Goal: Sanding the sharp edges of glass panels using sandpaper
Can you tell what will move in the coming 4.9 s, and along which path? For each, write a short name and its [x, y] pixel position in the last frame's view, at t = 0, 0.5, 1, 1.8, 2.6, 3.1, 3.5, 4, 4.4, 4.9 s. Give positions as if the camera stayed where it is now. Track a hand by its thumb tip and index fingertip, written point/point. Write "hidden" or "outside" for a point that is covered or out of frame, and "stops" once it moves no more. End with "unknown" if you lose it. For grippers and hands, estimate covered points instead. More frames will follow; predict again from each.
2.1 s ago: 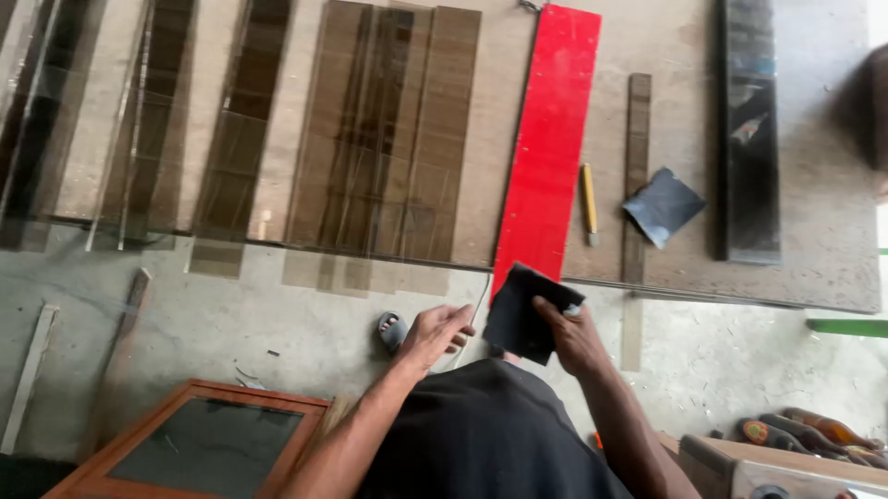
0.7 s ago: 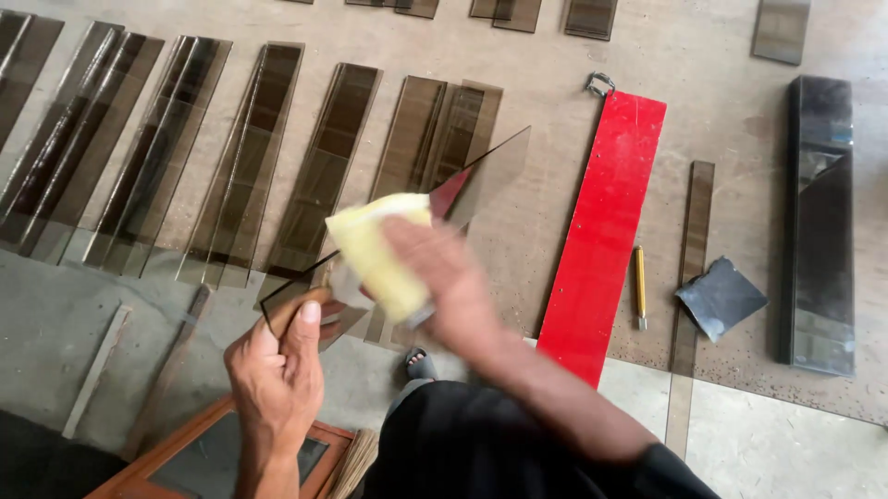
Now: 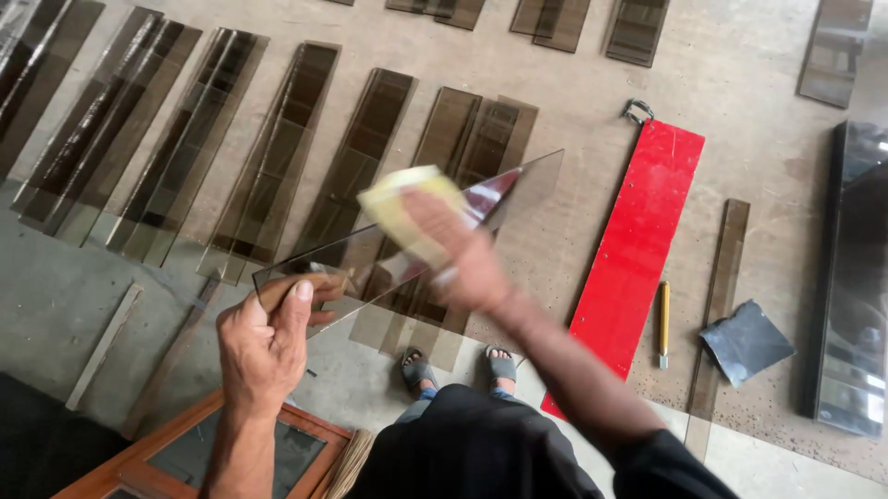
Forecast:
folded dark sandpaper with yellow backing: [413, 215] [551, 148] [269, 282] [498, 162] [510, 212] [501, 208] [339, 292] [381, 254] [570, 189] [567, 226]
tinted glass strip: [427, 236] [419, 239] [426, 234] [405, 241] [423, 253] [428, 253] [427, 261] [416, 257] [415, 248] [413, 239]
left hand: [302, 286]/[328, 283] [291, 297]/[312, 288] [301, 286]/[308, 286] [293, 278]/[309, 280] [303, 299]/[311, 289] [298, 316]/[299, 292] [311, 316]/[314, 304] [303, 305]/[307, 292] [285, 300]/[298, 279] [303, 281]/[315, 282]
right hand: [423, 255]/[413, 194] [548, 158]/[537, 133] [298, 346]/[243, 277] [495, 199]/[488, 163] [517, 231]/[485, 203] [522, 239]/[483, 204] [359, 342]/[333, 282] [398, 302]/[376, 270] [569, 206]/[560, 197] [583, 221]/[590, 218]

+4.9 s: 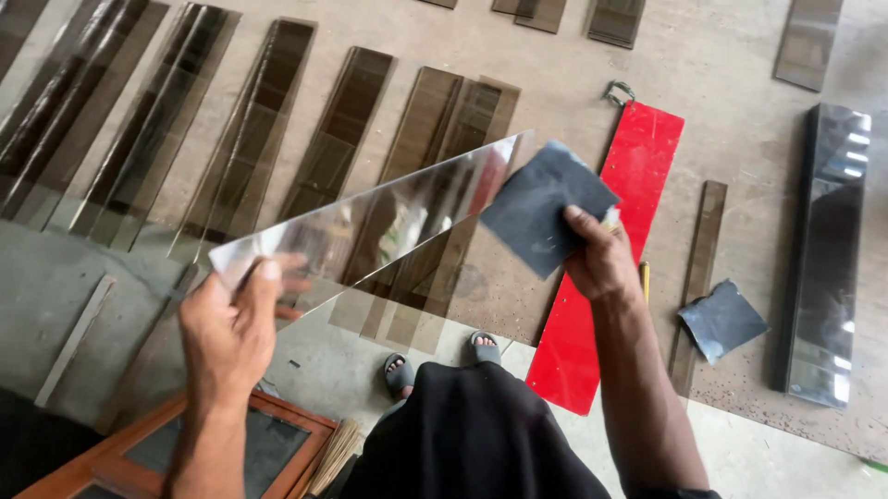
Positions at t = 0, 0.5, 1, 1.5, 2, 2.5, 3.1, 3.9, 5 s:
folded dark sandpaper with yellow backing: [547, 208] [353, 240] [342, 237] [439, 235] [432, 184] [383, 202] [551, 134] [408, 233] [568, 284]
tinted glass strip: [388, 222] [408, 221] [376, 226] [355, 238] [376, 250] [387, 249] [421, 238] [428, 230] hidden
left hand: [273, 267]/[287, 268] [314, 282]/[298, 278] [319, 282]/[303, 276] [281, 274]/[284, 276] [305, 294]/[301, 290] [297, 301]/[298, 301] [294, 319]/[291, 309] [295, 304]/[289, 298] unknown
right hand: [562, 203]/[570, 200] [368, 254]/[435, 181] [324, 295]/[376, 166] [411, 257]/[440, 210] [445, 207]/[431, 181] [394, 240]/[377, 212] [566, 148]/[544, 127] [411, 246]/[385, 245] [578, 291]/[566, 287]

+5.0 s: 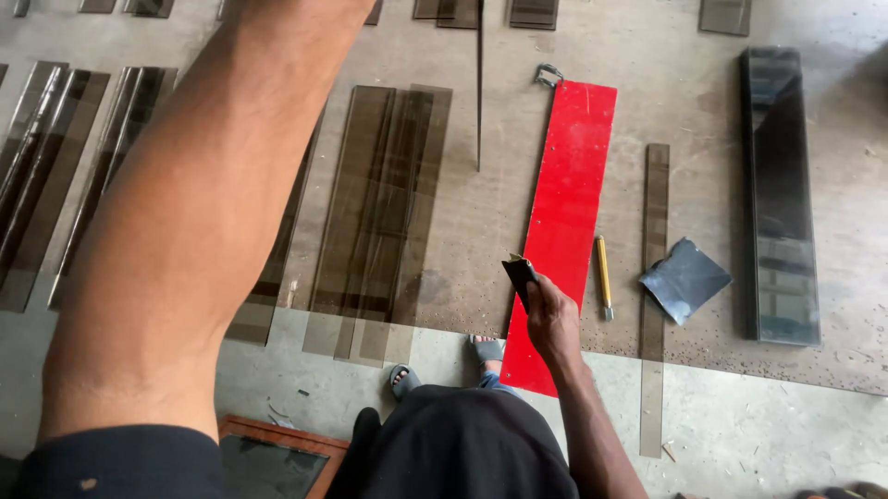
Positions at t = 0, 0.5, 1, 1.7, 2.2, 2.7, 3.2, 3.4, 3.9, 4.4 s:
folded dark sandpaper with yellow backing: [520, 279] [558, 325] [545, 293] [462, 179] [333, 238] [130, 333] [274, 279] [95, 364] [441, 230] [495, 215]
tinted glass strip: hidden hidden hidden [284, 296] [261, 305] [275, 309] [256, 321] [270, 311] [254, 324] [292, 307]
right hand: [531, 283]/[520, 282] [567, 314]/[554, 320] [557, 287]/[547, 293] [460, 190]/[448, 175] [340, 257]/[315, 238] [164, 353]/[131, 324] [276, 305]/[253, 282] [123, 382]/[99, 357] [437, 248]/[417, 234] [494, 223]/[477, 210]

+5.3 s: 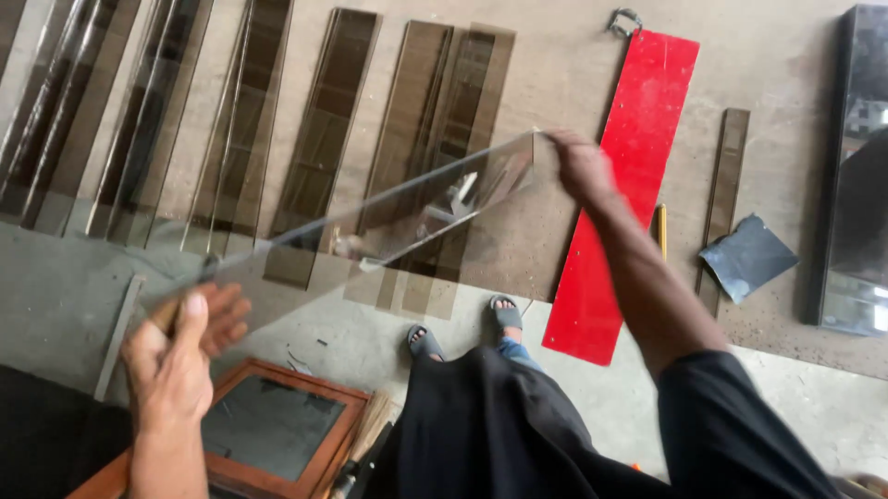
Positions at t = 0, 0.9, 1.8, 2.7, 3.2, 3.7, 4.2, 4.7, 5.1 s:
folded dark sandpaper with yellow backing: [552, 139] [667, 263] [603, 256] [377, 175] [328, 196] [471, 98] [482, 90] [449, 164] [519, 112]
tinted glass strip: [375, 236] [530, 185] stops
tinted glass strip: [462, 169] [462, 169] [462, 169] [381, 240] [373, 234] [347, 233] [355, 221] [385, 223] [380, 228]
left hand: [201, 299]/[218, 289] [492, 316]/[508, 320] [432, 290]/[433, 284] [284, 336]/[303, 320] [267, 317]/[289, 312] [243, 315]/[261, 303] [233, 316]/[256, 306] [249, 330]/[245, 312] [247, 331]/[244, 308]
right hand: [556, 147]/[544, 130] [676, 273]/[666, 267] [616, 262]/[605, 260] [402, 204]/[371, 184] [316, 239]/[277, 225] [468, 119]/[452, 104] [487, 111]/[469, 101] [466, 164]/[445, 156] [532, 123]/[522, 115]

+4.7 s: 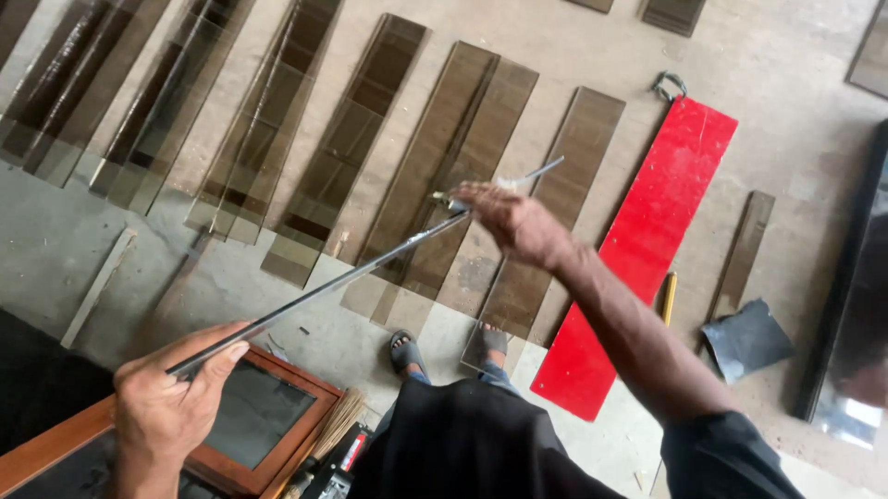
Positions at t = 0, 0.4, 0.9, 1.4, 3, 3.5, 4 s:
folded dark sandpaper with yellow backing: [469, 198] [547, 153] [436, 215] [169, 318] [575, 250] [593, 275] [550, 214]
tinted glass strip: [395, 251] [388, 255] [369, 259] [352, 254] hidden hidden [399, 122]
left hand: [238, 346]/[237, 326] [235, 344]/[236, 321] [235, 333]/[231, 321] [223, 312]/[225, 300] unknown
right hand: [487, 202]/[466, 189] [557, 167]/[549, 157] [428, 239]/[403, 222] [220, 325]/[187, 308] [590, 255]/[581, 256] [609, 279]/[595, 283] [564, 216]/[555, 216]

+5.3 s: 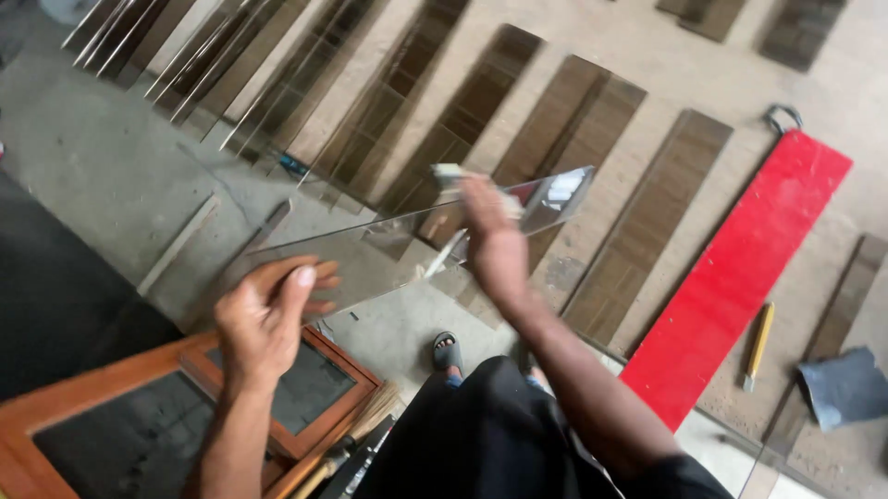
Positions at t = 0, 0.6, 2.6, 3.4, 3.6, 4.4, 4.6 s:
folded dark sandpaper with yellow backing: [469, 187] [289, 238] [630, 200] [696, 333] [715, 354] [741, 358] [714, 350]
tinted glass strip: [430, 243] [430, 240] [457, 260] [581, 193] [609, 207] [645, 232] [645, 232]
left hand: [313, 268]/[322, 263] [299, 271]/[310, 263] [301, 310]/[308, 298] [466, 263]/[470, 245] [523, 269]/[523, 253] [524, 345]/[524, 380] [468, 306]/[468, 321]
right hand: [454, 219]/[448, 185] [322, 263]/[296, 236] [650, 215]/[633, 197] [712, 339]/[700, 347] [730, 361]/[716, 364] [756, 364]/[741, 376] [727, 358]/[713, 361]

